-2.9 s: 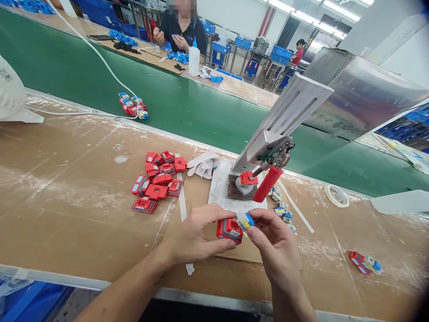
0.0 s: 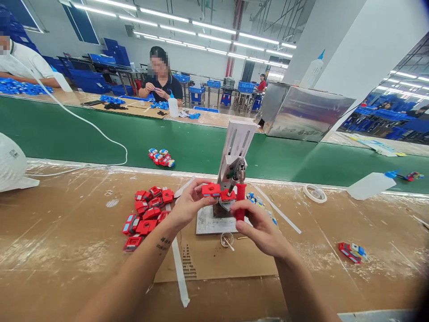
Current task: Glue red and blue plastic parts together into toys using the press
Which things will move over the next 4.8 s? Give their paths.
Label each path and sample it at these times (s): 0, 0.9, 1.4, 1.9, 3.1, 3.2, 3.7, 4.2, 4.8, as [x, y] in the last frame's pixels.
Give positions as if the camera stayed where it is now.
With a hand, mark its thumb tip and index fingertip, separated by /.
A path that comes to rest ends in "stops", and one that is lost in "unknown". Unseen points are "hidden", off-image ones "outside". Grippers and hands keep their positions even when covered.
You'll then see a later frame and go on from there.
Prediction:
red toy body: [211, 190] [219, 197] [210, 198] [203, 200] [229, 194] stops
assembled red and blue toy: [228, 197] [229, 199] [289, 229] [368, 244] [374, 231] stops
metal toggle press with red handle: [231, 170] [223, 166] [223, 166] [223, 166] [235, 169] stops
left hand: [217, 198]/[211, 183] [225, 207]/[223, 193] unknown
right hand: [237, 225]/[231, 213] [226, 204]/[227, 193] [289, 233]/[288, 222] [361, 238]/[363, 239] [270, 196]/[257, 187] [252, 200]/[244, 191] [229, 202]/[231, 195] [254, 210]/[251, 206] [253, 123]/[254, 122]

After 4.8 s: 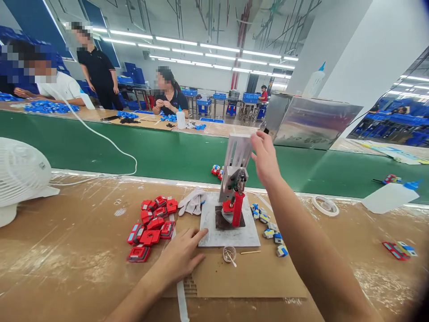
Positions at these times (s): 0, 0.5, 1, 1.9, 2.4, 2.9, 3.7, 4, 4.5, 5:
red toy body: [168, 230] [168, 230] [168, 230] [168, 230] [168, 230] [168, 230] [168, 231] [168, 228] [196, 225] [199, 227]
cotton swab: [231, 259] [231, 259] [231, 259] [231, 259] [231, 259] [231, 259] [231, 259] [231, 259] [230, 255] [237, 249]
left hand: [200, 253]/[208, 233] [202, 248]/[210, 233] [202, 252]/[213, 239] [204, 253]/[209, 254] [204, 251]/[209, 258] [203, 253]/[209, 260] [166, 235]/[171, 223] [170, 232]/[173, 223] [197, 220]/[199, 214] [204, 231]/[199, 220]
right hand: [251, 137]/[253, 135] [242, 122]/[241, 136] unknown

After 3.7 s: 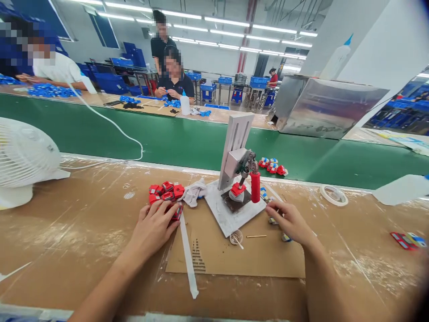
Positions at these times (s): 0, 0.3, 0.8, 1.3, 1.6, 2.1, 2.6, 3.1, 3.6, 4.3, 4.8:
red toy body: [176, 214] [175, 212] [204, 209] [206, 211] [212, 217] [215, 222] [224, 232] [227, 234] [222, 232] [219, 228] [224, 230]
cotton swab: [238, 241] [238, 241] [237, 239] [244, 233] [243, 233] [246, 231] [242, 227] [236, 227] [242, 226] [242, 232] [238, 231]
left hand: [174, 218]/[179, 207] [177, 215]/[181, 207] [205, 204]/[207, 199] [211, 215]/[206, 204] [217, 223]/[212, 210] [220, 229]/[214, 215] [228, 239]/[224, 225] [230, 240]/[226, 227] [225, 237]/[224, 227] [222, 232]/[222, 223] [227, 237]/[227, 228]
right hand: [268, 206]/[268, 215] [263, 237]/[265, 234] [239, 240]/[238, 246] [244, 230]/[246, 233] [246, 228]/[249, 232] [247, 229]/[250, 233] [254, 223]/[260, 226] [243, 223]/[248, 227] [248, 224]/[253, 227] [246, 230]/[249, 232] [242, 229]/[249, 229]

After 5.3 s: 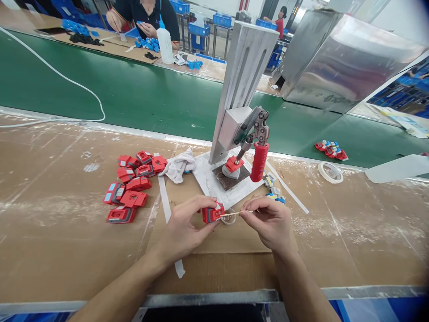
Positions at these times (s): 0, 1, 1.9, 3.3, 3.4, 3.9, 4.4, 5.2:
red toy body: [234, 164] [234, 164] [234, 164] [234, 164] [234, 164] [234, 163] [240, 183] [256, 179]
red toy body: [213, 212] [206, 205] [220, 223] [205, 173] [212, 167] [215, 171] [219, 176] [222, 173]
blue and yellow toy head: hidden [281, 198] [236, 216] hidden hidden hidden hidden hidden
metal toggle press with red handle: [239, 125] [239, 125] [239, 125] [237, 128] [238, 128] [250, 113] [239, 128] [239, 128]
cotton swab: [235, 213] [234, 223] stops
left hand: [216, 217]/[219, 209] [209, 212]/[207, 199] [223, 233]/[225, 215] [218, 175]/[213, 173] [227, 172]/[222, 166] [235, 168]/[233, 161] [241, 189]/[237, 181] [256, 190]/[251, 173]
right hand: [240, 211]/[248, 214] [278, 195]/[276, 192] [235, 226]/[236, 213] [259, 181]/[265, 158] [256, 176]/[257, 157] unknown

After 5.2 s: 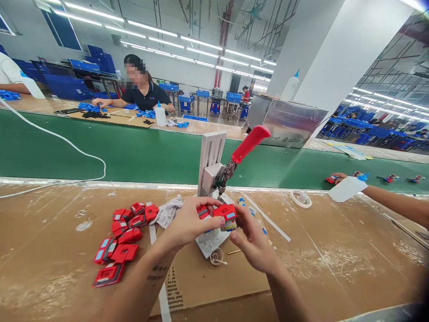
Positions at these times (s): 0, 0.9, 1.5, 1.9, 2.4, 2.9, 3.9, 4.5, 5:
red toy body: [226, 214] [229, 215] [224, 209] [270, 232] [350, 236] [346, 241] stops
blue and yellow toy head: [229, 226] hidden hidden [283, 235] [347, 239] [354, 237] stops
red toy body: [203, 213] [206, 216] [201, 212] [225, 228] [205, 221] [209, 205] [216, 202] stops
left hand: [227, 222]/[225, 209] [232, 231]/[231, 214] [227, 223]/[225, 208] [242, 246]/[238, 226] [210, 229]/[210, 209] [214, 209]/[212, 197] [220, 206]/[220, 198] stops
right hand: [232, 225]/[229, 205] [239, 215]/[234, 203] [240, 186]/[239, 187] [279, 236]/[288, 222] [332, 226]/[341, 223] [229, 128]/[235, 112] [253, 195]/[252, 192] [249, 195]/[242, 186] [236, 195]/[236, 200]

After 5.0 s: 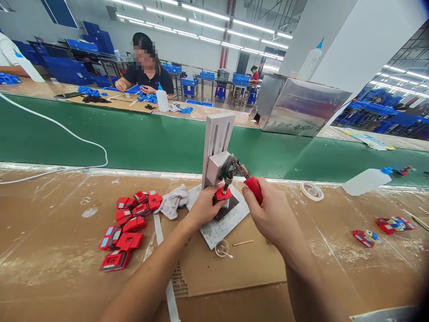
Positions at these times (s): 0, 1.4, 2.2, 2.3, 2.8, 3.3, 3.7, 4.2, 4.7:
red toy body: [155, 201] [152, 205] [176, 216] [178, 217] [190, 219] [212, 237] [208, 238] [210, 235] [215, 248]
cotton swab: [226, 253] [224, 250] [227, 243] [228, 243] [239, 236] [245, 233] [239, 234] [240, 235] [231, 240]
left hand: [225, 199]/[226, 187] [148, 209]/[149, 194] [177, 213]/[176, 206] [176, 213]/[178, 207] [196, 224]/[186, 206] [219, 249]/[214, 229] [217, 242]/[211, 234] [214, 246]/[213, 223] [224, 258]/[220, 242]
right hand: [246, 188]/[245, 193] [229, 250]/[226, 254] [231, 240]/[231, 243] [231, 240]/[231, 243] [241, 233]/[245, 234] [251, 229]/[255, 231] [246, 230]/[251, 232] [246, 231]/[251, 233] [237, 236]/[243, 238]

